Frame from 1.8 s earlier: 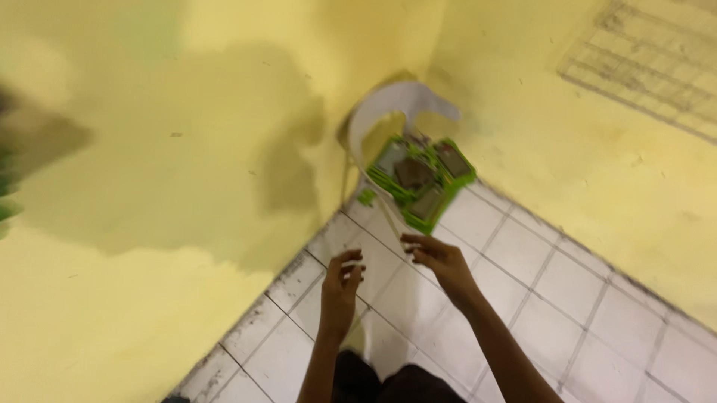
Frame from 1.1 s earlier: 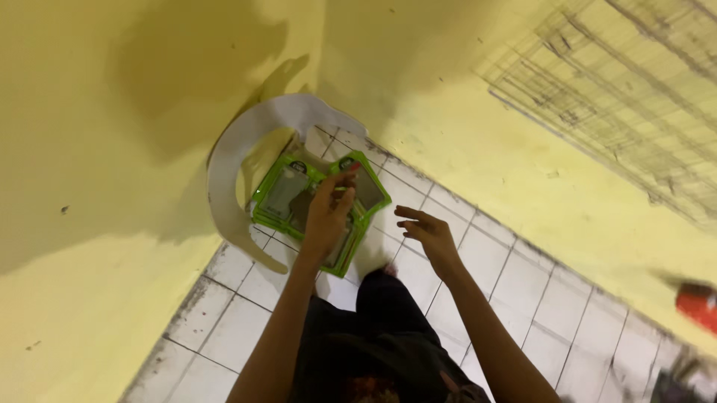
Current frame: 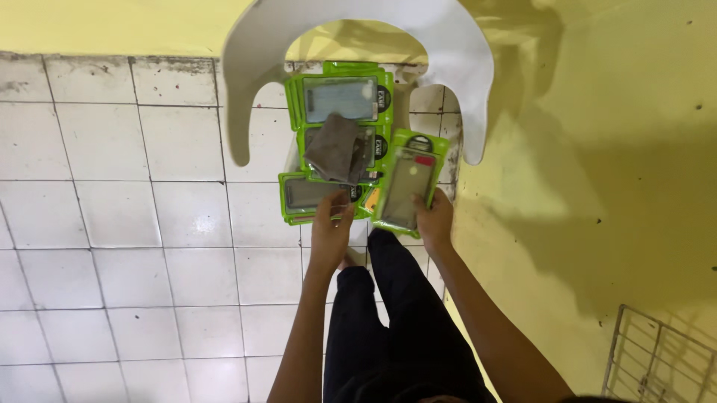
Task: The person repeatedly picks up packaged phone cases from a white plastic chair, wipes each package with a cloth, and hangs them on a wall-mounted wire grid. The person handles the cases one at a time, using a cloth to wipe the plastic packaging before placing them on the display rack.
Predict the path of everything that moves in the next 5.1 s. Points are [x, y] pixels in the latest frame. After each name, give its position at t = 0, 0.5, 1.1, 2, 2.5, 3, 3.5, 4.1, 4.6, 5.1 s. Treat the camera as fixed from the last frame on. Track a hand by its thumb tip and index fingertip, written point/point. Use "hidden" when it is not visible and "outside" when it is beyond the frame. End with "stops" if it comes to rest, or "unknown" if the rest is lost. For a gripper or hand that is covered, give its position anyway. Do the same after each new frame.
packaged gray phone case with red label: [408, 188] [303, 234] [301, 302] [106, 310] outside [167, 363] [191, 273] [244, 271] [147, 307] outside
gray-brown cloth: [336, 149] [342, 132] [332, 226] [302, 343] outside outside [299, 274] [301, 150] [255, 216] [255, 216]
left hand: [352, 206]/[344, 192] [295, 236]/[280, 221] [265, 325]/[276, 276] outside outside outside [70, 295]/[124, 251] [179, 269]/[219, 230] [82, 326]/[70, 299] outside
right hand: [410, 198]/[415, 193] [334, 175]/[336, 133] [310, 296]/[316, 249] outside outside outside [258, 283]/[280, 264] [294, 185]/[304, 134] [33, 375]/[32, 316] outside

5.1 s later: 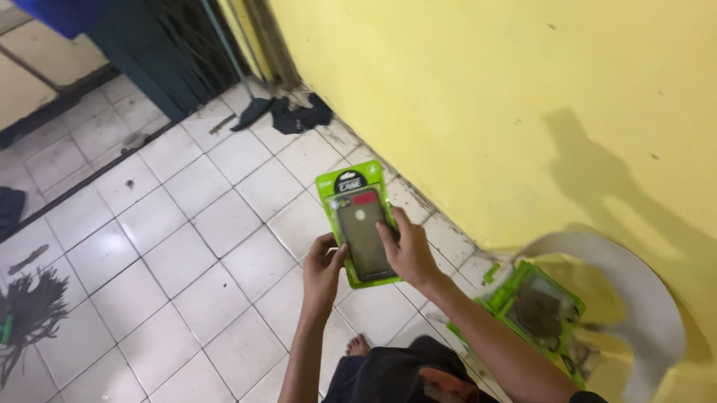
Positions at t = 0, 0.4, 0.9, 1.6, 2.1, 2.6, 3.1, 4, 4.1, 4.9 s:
packaged gray phone case with red label: [363, 228] [288, 161] outside hidden hidden hidden hidden hidden hidden hidden
left hand: [343, 243]/[341, 232] [265, 178]/[266, 178] outside unknown
right hand: [377, 222]/[380, 209] [313, 154]/[321, 164] outside unknown

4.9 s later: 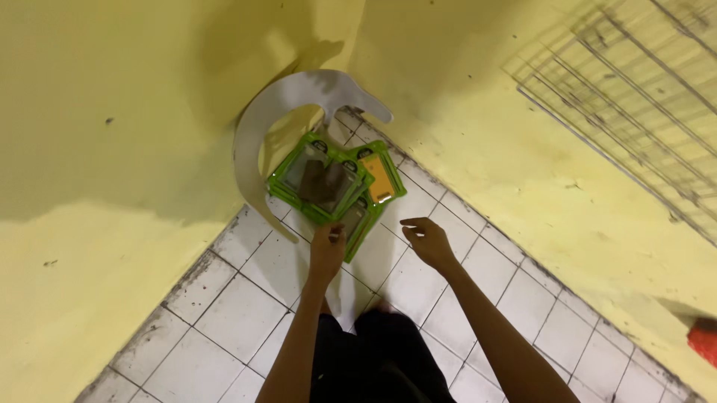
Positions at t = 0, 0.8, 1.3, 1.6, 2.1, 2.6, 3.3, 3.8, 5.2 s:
packaged orange phone case: [378, 176] [390, 184] [396, 179] [397, 164] [366, 215] [370, 238] [342, 170] [325, 170] [309, 161]
gray-brown cloth: [323, 181] [323, 181] [323, 181] [323, 181] [323, 181] [337, 165] [350, 166] [392, 135] [360, 200]
left hand: [343, 234]/[341, 225] [376, 184]/[373, 181] [382, 192]/[378, 188] [381, 192]/[377, 188] [367, 187]/[360, 191] [370, 216]/[356, 216] [338, 186]/[345, 164] [324, 175]/[297, 167] [295, 183]/[292, 156]
right hand: [405, 230]/[403, 223] [394, 170]/[402, 150] [399, 165]/[406, 162] [404, 151]/[410, 151] [373, 167]/[373, 159] [352, 157]/[344, 149] [373, 181]/[350, 160] [421, 123]/[401, 131] [381, 211]/[358, 192]

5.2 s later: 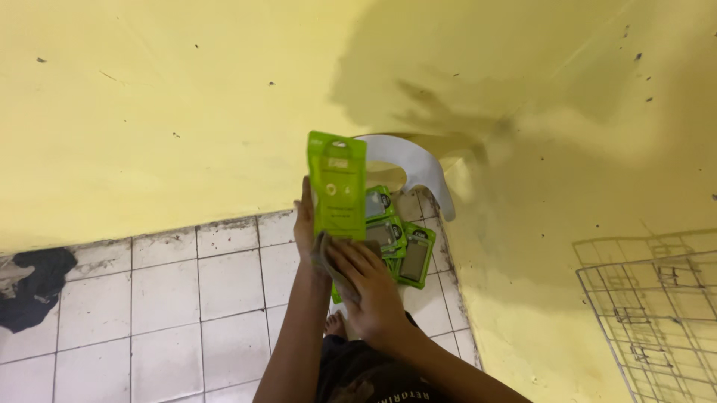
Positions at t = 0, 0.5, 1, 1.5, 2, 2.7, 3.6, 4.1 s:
packaged orange phone case: [338, 201] [383, 250] [341, 260] [361, 269] [342, 282] [161, 395] hidden hidden
gray-brown cloth: [342, 260] [384, 224] [406, 232] [380, 226] [379, 221] [379, 221] hidden hidden
left hand: [299, 203]/[315, 181] [366, 228]/[393, 224] [327, 248]/[333, 244] [352, 262]/[348, 266] [328, 279]/[326, 275] outside/[142, 402] unknown
right hand: [339, 278]/[331, 244] [385, 219]/[378, 188] [408, 196]/[408, 198] [375, 241]/[375, 225] [358, 240]/[354, 254] [162, 366]/[181, 377] outside unknown

